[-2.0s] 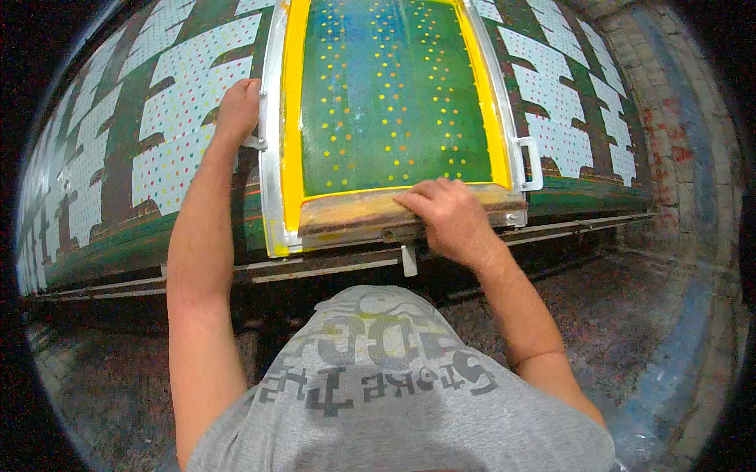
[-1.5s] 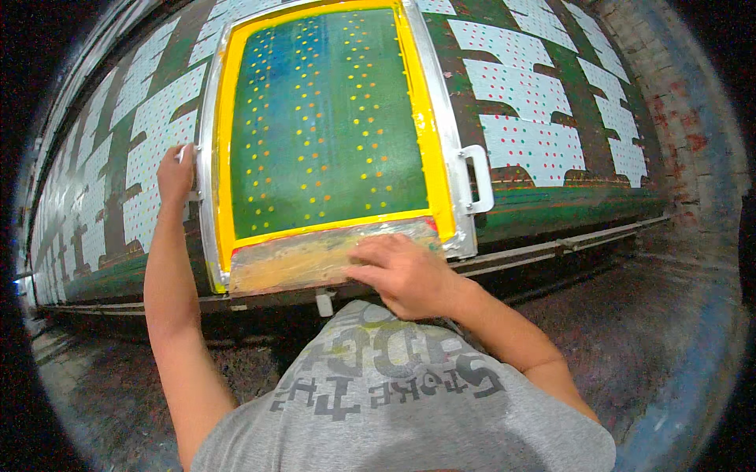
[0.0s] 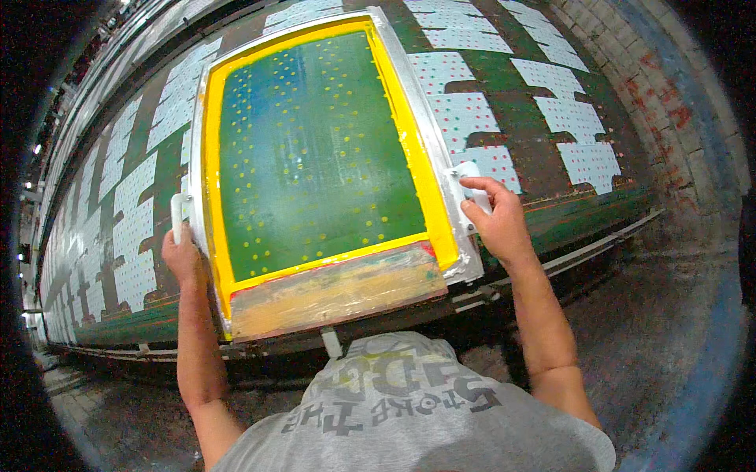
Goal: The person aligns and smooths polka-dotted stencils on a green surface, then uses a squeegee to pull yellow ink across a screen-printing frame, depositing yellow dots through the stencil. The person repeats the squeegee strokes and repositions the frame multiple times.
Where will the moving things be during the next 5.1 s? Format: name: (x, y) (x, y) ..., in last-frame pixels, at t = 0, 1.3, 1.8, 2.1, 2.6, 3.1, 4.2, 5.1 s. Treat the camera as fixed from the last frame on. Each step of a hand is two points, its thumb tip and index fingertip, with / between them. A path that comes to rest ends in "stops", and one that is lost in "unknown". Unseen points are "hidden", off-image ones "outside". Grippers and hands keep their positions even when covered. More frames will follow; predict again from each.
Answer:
aluminium screen-printing frame with green mesh: (313, 153) (431, 144) (421, 143) (430, 138) stops
wooden squeegee: (337, 291) (455, 262) (464, 253) (475, 258) (464, 234) (418, 80) (410, 57) (474, 249)
left hand: (184, 224)/(187, 228) (304, 195)/(299, 199) (320, 193)/(293, 180) (319, 190)/(293, 173) (318, 194)/(294, 177) (315, 206)/(288, 187) (314, 207)/(285, 190) (307, 184)/(288, 170)
right hand: (464, 206)/(462, 185) (516, 275)/(507, 257) (500, 253)/(475, 238) (504, 258)/(479, 245) (490, 236)/(465, 219) (431, 84)/(410, 75) (426, 53)/(405, 52) (497, 251)/(473, 239)

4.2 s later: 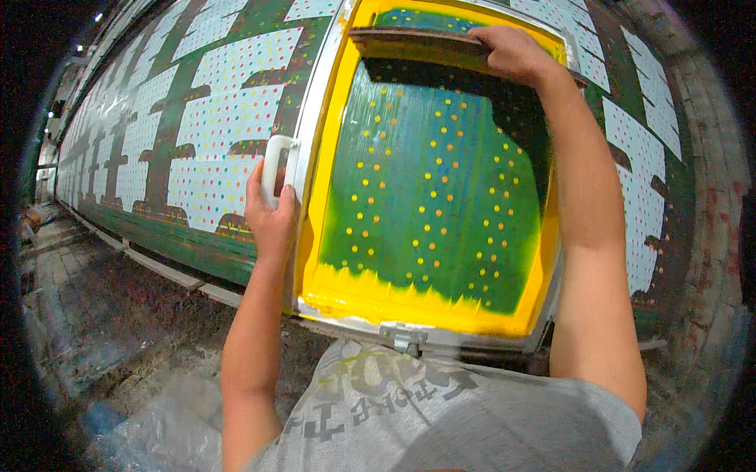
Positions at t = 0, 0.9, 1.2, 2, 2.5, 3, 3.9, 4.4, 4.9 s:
aluminium screen-printing frame with green mesh: (439, 153) (439, 153) (453, 162) (457, 158) (481, 161) (592, 186) (612, 203) (617, 209) (612, 207)
wooden squeegee: (470, 51) (430, 305) (425, 318) (426, 320) (426, 320) (426, 320) (426, 320) (573, 305) (596, 300)
left hand: (289, 188)/(266, 161) (290, 161)/(277, 139) (281, 157)/(270, 141) (267, 161)/(259, 156) (261, 158)/(257, 154) (388, 158)/(379, 150) (525, 201)/(514, 194) (530, 199)/(512, 185) (544, 158)/(535, 145)
right hand: (492, 53)/(467, 42) (453, 321)/(431, 299) (444, 341)/(427, 324) (561, 289)/(572, 263) (583, 297)/(592, 277) (644, 287)/(647, 274) (652, 283)/(655, 272) (606, 340)/(611, 325) (616, 316)/(612, 302)

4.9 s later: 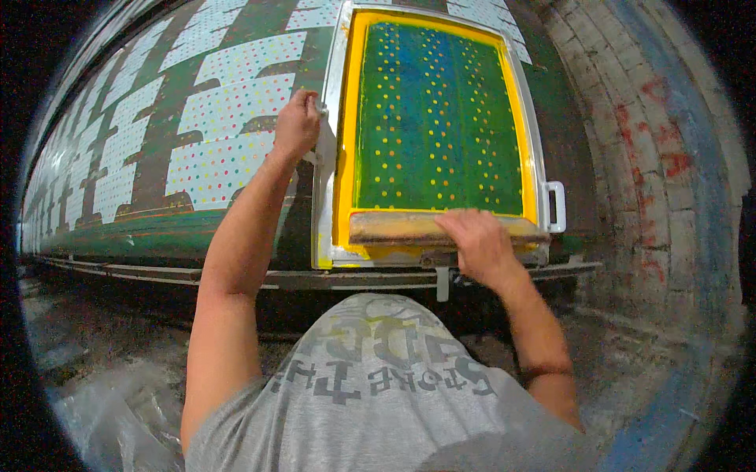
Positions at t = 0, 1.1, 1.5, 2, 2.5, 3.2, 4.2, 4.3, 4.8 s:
wooden squeegee: (449, 229) (445, 147) (440, 50) (443, 21) (439, 61) (451, 221) (420, 242) stops
left hand: (314, 99)/(313, 94) (299, 115)/(312, 93) (297, 114)/(304, 100) (294, 116)/(299, 105) (296, 109)/(301, 98) (300, 98)/(301, 86) (164, 279)/(157, 274) (166, 285)/(160, 280) (138, 248)/(136, 242)
right hand: (467, 234)/(446, 215) (455, 152)/(436, 134) (440, 49)/(424, 38) (447, 18)/(431, 10) (449, 57)/(431, 49) (463, 224)/(442, 211) (414, 236)/(408, 218) (411, 219)/(402, 205) (354, 197)/(341, 188)

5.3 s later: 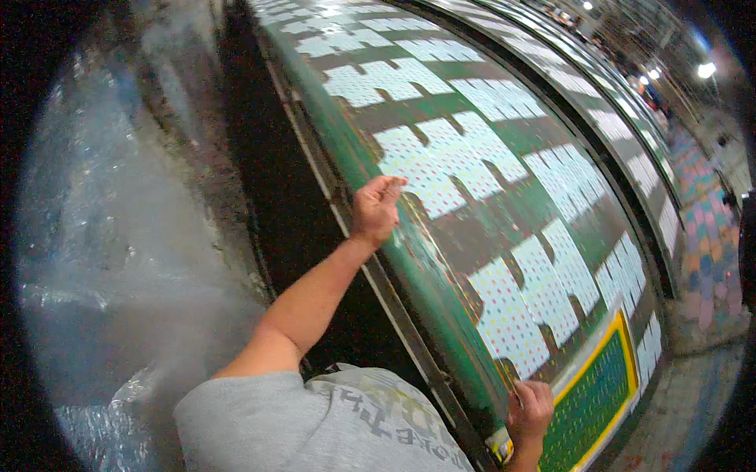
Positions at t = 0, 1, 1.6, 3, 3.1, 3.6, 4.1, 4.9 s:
clear plastic sheet: (130, 271) (130, 271) (140, 138) (162, 23) (171, 27) (155, 18) hidden hidden
left hand: (399, 180)/(405, 186) (367, 277)/(355, 250) (206, 319)/(109, 355) (89, 65)/(102, 48) (81, 79)/(93, 58) unknown
right hand: (513, 394)/(517, 385) (261, 323)/(247, 274) (289, 160)/(285, 176) (226, 12)/outside outside (120, 70)/(123, 39) unknown

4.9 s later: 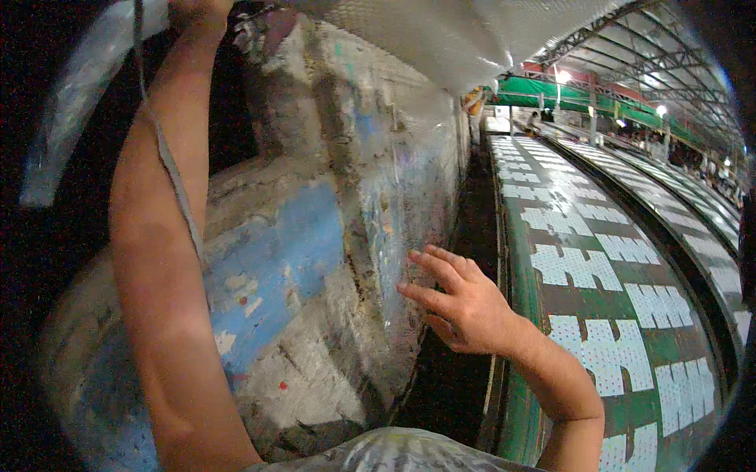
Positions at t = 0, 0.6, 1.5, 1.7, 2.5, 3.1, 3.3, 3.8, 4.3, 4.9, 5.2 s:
clear plastic sheet: (89, 77) (226, 0) (340, 85) (369, 116) hidden hidden hidden hidden hidden hidden hidden
left hand: (240, 3)/outside (273, 9)/outside (261, 42)/(258, 47) (261, 40)/(261, 43) (504, 292)/(503, 278) (546, 301)/(548, 296) (536, 307)/(538, 304) (527, 316)/(526, 317) (523, 315)/(520, 317) (515, 256)/(515, 253) (509, 245)/(509, 242)
right hand: (434, 317)/(406, 286) (514, 341)/(506, 309) (332, 122)/(341, 123) (351, 166)/(356, 166) (580, 395)/(587, 381) (558, 380)/(566, 366) (560, 374)/(568, 365) (573, 372)/(578, 366) (577, 366)/(583, 359) (537, 282)/(541, 273) (536, 269)/(539, 262)

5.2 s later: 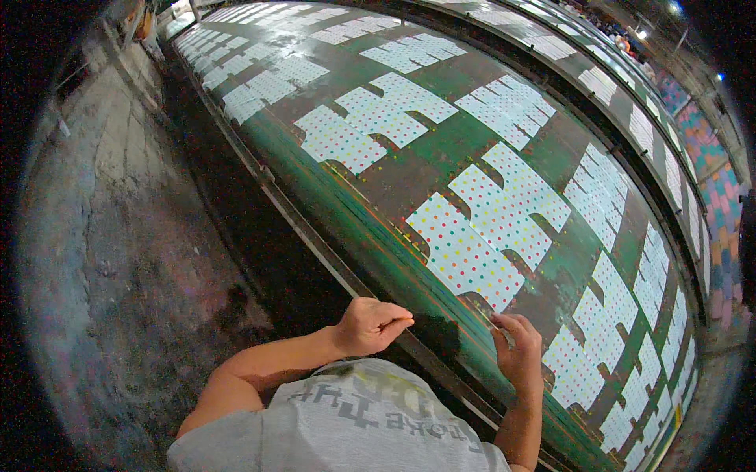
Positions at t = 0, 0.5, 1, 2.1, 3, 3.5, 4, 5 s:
white polka-dot fabric piece: (416, 99) (416, 99) (416, 99) (380, 81) (300, 174) (307, 168) stops
left hand: (411, 322)/(406, 319) (311, 162)/(310, 150) (311, 116)/(312, 97) (354, 86)/(363, 70) (283, 141)/(293, 133) (299, 123)/(306, 110) (399, 205)/(410, 182) (402, 200)/(402, 176)
right hand: (497, 330)/(497, 317) (429, 225)/(433, 222) (424, 140)/(428, 140) (376, 105)/(380, 104) (356, 189)/(359, 188) (419, 218)/(423, 217) (558, 233)/(559, 235) (573, 220)/(575, 222)

